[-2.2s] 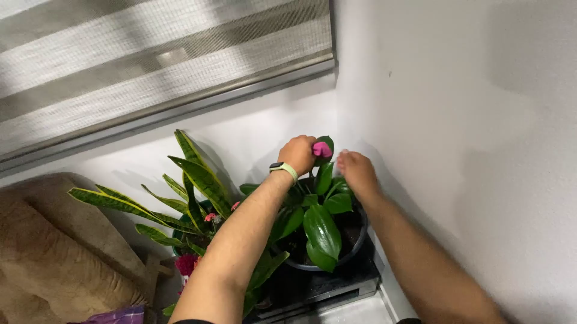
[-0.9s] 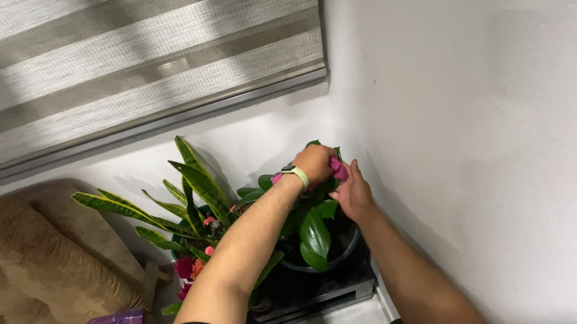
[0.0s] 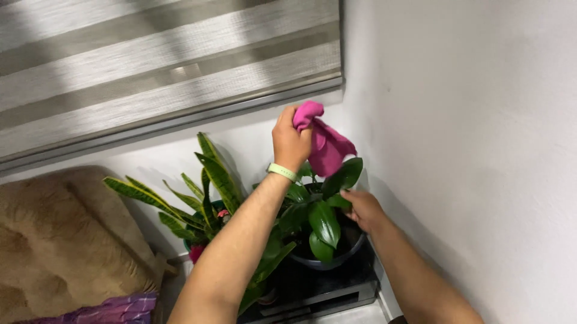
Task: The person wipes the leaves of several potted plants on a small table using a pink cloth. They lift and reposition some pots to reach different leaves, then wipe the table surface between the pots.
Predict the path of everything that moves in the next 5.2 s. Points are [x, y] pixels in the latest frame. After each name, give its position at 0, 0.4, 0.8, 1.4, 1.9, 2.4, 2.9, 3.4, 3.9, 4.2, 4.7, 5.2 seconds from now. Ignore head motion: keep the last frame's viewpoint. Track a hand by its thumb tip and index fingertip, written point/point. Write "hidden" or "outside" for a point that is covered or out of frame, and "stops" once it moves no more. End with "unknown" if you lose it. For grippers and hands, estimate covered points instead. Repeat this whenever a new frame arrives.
pink cloth: [324, 140] [350, 186] [354, 201] [314, 285] [297, 278] [309, 256] [300, 238] [299, 231] [303, 231] [304, 230] [308, 232] [331, 266]
broad-leaved plant in large dark blue pot: [323, 225] [323, 225] [323, 225] [323, 225] [322, 222] [323, 214] [317, 201] [317, 197] [318, 194] [315, 191] [314, 190] [316, 195]
left hand: [306, 123]/[307, 111] [355, 190]/[347, 183] [374, 216]/[372, 207] [292, 278]/[296, 268] [285, 268]/[293, 271] [304, 241]/[306, 245] [301, 227]/[297, 230] [299, 224]/[296, 226] [303, 225]/[302, 230] [306, 225]/[301, 226] [310, 228]/[312, 233] [314, 261]/[316, 263]
right hand: [336, 187]/[344, 189] [353, 202]/[347, 202] [376, 192]/[358, 195] [369, 228]/[369, 225] [338, 255]/[365, 243] [336, 247]/[362, 234] [329, 233]/[355, 221] [326, 227]/[353, 214] [330, 221]/[354, 208] [329, 220]/[353, 203] [329, 215]/[351, 207] [343, 258]/[349, 258]

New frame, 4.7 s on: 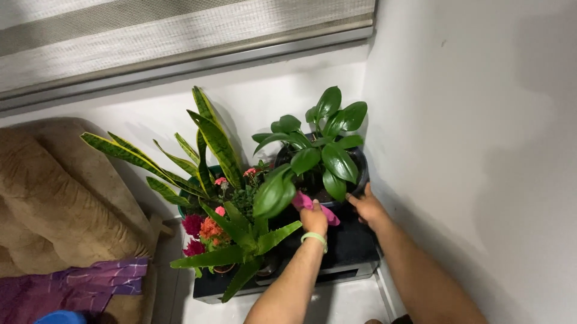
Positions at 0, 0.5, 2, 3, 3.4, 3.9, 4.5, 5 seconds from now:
pink cloth: [314, 207] [336, 245] [357, 242] [311, 231] [305, 228] [299, 237] [292, 248] [309, 250]
left hand: [316, 203]/[318, 208] [318, 238]/[319, 240] [298, 293]/[300, 283] [291, 272]/[295, 265] [283, 276]/[289, 269] [269, 287]/[269, 285] [248, 275]/[249, 274] [242, 257]/[243, 259]
right hand: [341, 193]/[365, 185] [351, 238]/[355, 237] [341, 256]/[349, 243] [301, 250]/[299, 241] [307, 238]/[302, 233] [283, 235]/[280, 225] [292, 264]/[288, 256] [309, 263]/[306, 250]

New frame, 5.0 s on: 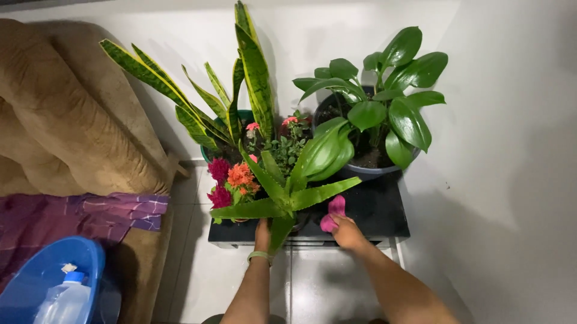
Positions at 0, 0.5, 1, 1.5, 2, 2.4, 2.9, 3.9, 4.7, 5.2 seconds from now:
pink cloth: [334, 214] [328, 234] [366, 248] [383, 245] [399, 241] [372, 249] [390, 248] [340, 221] [307, 174] [283, 202]
potted aloe vera: [286, 208] [302, 209] [339, 219] [382, 215] [394, 212] [391, 208] stops
left hand: [266, 211]/[265, 213] [283, 221]/[280, 218] [326, 228]/[317, 220] [365, 222]/[359, 215] [370, 217]/[365, 214] [354, 216]/[353, 213] [360, 194]/[362, 192] [300, 216]/[305, 212] [267, 200]/[267, 192] [264, 206]/[266, 197]
right hand: [332, 227]/[329, 214] [330, 217]/[323, 220] [368, 232]/[361, 234] [398, 227]/[391, 229] [393, 232]/[388, 236] [367, 239]/[366, 242] [401, 227]/[389, 228] [339, 239]/[340, 220] [322, 174]/[311, 167] [278, 221]/[280, 209]

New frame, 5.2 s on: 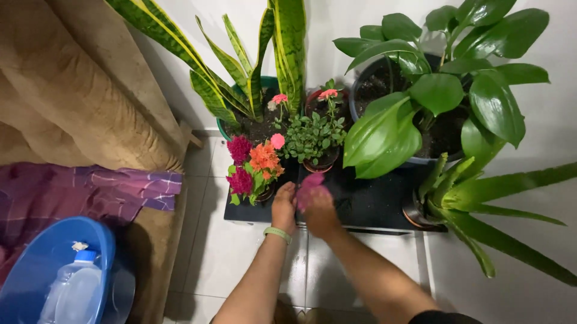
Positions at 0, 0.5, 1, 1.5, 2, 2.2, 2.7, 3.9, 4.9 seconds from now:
pink cloth: [311, 189] [380, 189] [354, 187] [367, 208] stops
miniature rose in small black pot: [316, 144] [316, 144] [316, 144] [318, 148] [317, 172] [317, 183] [314, 195] [450, 57] outside
small orange plant saucer: [318, 167] [318, 167] [318, 167] [320, 172] [321, 195] [321, 205] [321, 219] [410, 132] hidden
left hand: [291, 192]/[292, 182] [286, 195]/[288, 187] [298, 187]/[294, 176] [313, 168]/[301, 162] [318, 190]/[309, 180] [315, 204]/[306, 191] [312, 223]/[298, 203] [516, 174]/[390, 83] outside
right hand: [303, 207]/[306, 194] [360, 204]/[374, 189] [349, 193]/[357, 188] [350, 151]/[346, 139] [330, 186]/[335, 172] [327, 198]/[336, 182] [338, 196]/[337, 195] [551, 29]/[474, 71] [535, 28]/outside

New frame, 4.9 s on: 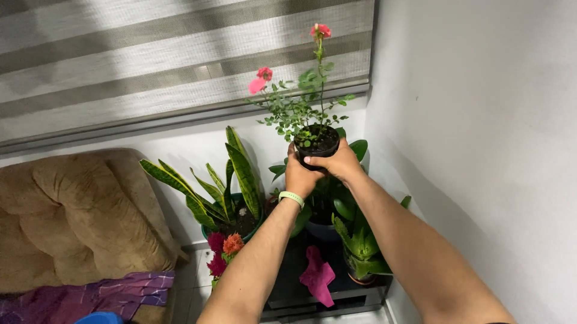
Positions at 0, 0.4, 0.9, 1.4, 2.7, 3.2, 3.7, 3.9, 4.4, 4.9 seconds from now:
miniature rose in small black pot: [316, 139] [316, 136] [325, 124] [339, 125] [351, 128] [356, 132] [351, 131] [344, 128] [329, 130] [312, 132]
small orange plant saucer: hidden hidden [310, 158] [299, 155] hidden hidden [307, 151] [313, 157] [321, 165] hidden
left hand: [331, 170]/[298, 142] [328, 169]/[304, 146] [327, 173]/[294, 147] [309, 174]/[282, 142] [319, 135]/[327, 123] [320, 150]/[332, 140] [308, 165]/[302, 134] [319, 177]/[299, 141] [338, 171]/[312, 145] [324, 166]/[302, 141]
right hand: [303, 161]/[330, 140] [303, 154]/[329, 135] [310, 140]/[337, 127] [324, 142]/[352, 131] [336, 143]/[365, 133] [341, 149]/[371, 139] [335, 148]/[365, 139] [328, 145]/[357, 136] [316, 145]/[339, 135] [299, 151]/[327, 135]

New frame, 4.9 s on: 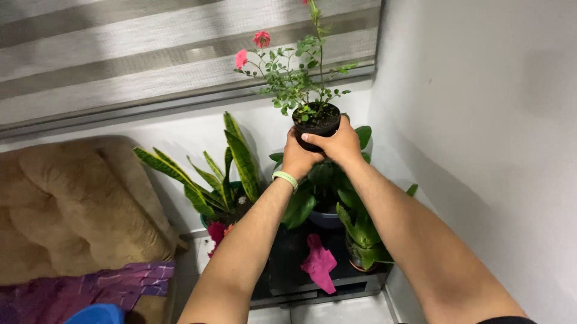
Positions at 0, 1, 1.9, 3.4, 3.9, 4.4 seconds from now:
pink cloth: [319, 264] [319, 264] [319, 264] [279, 242] [319, 253] [335, 282]
miniature rose in small black pot: [316, 117] [231, 216] [275, 269] [273, 273] [276, 264] [308, 256]
left hand: [329, 153]/[304, 126] [259, 246]/[222, 220] [290, 293]/[277, 279] [283, 274]/[275, 271] [291, 273]/[283, 270] [320, 273]/[308, 262]
right hand: [304, 137]/[332, 120] [242, 221]/[260, 217] [284, 277]/[294, 267] [286, 258]/[273, 249] [310, 269]/[311, 261] [332, 284]/[329, 278]

